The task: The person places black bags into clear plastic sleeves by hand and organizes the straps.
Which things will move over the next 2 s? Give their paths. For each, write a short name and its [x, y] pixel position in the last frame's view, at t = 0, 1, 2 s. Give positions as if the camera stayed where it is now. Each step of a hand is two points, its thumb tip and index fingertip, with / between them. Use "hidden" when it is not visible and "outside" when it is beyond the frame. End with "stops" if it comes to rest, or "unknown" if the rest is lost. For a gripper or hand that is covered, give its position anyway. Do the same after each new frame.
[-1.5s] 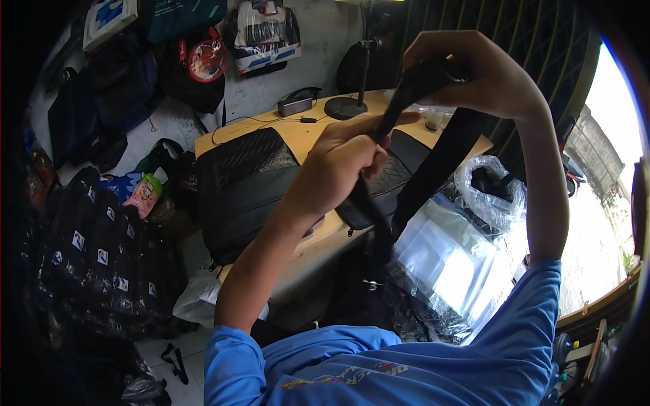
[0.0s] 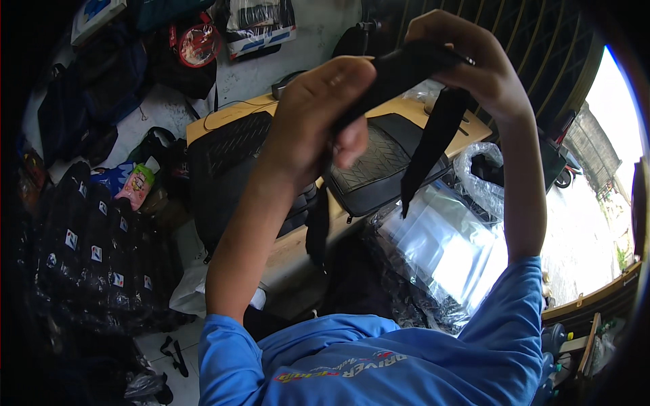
black shoulder strap: [411, 66] [390, 110] [395, 183]
left hand: [365, 72]/[389, 77] [354, 178]/[349, 117] [415, 167]/[421, 157]
right hand: [430, 61]/[409, 30] [432, 85]/[402, 61] [373, 211]/[376, 153]

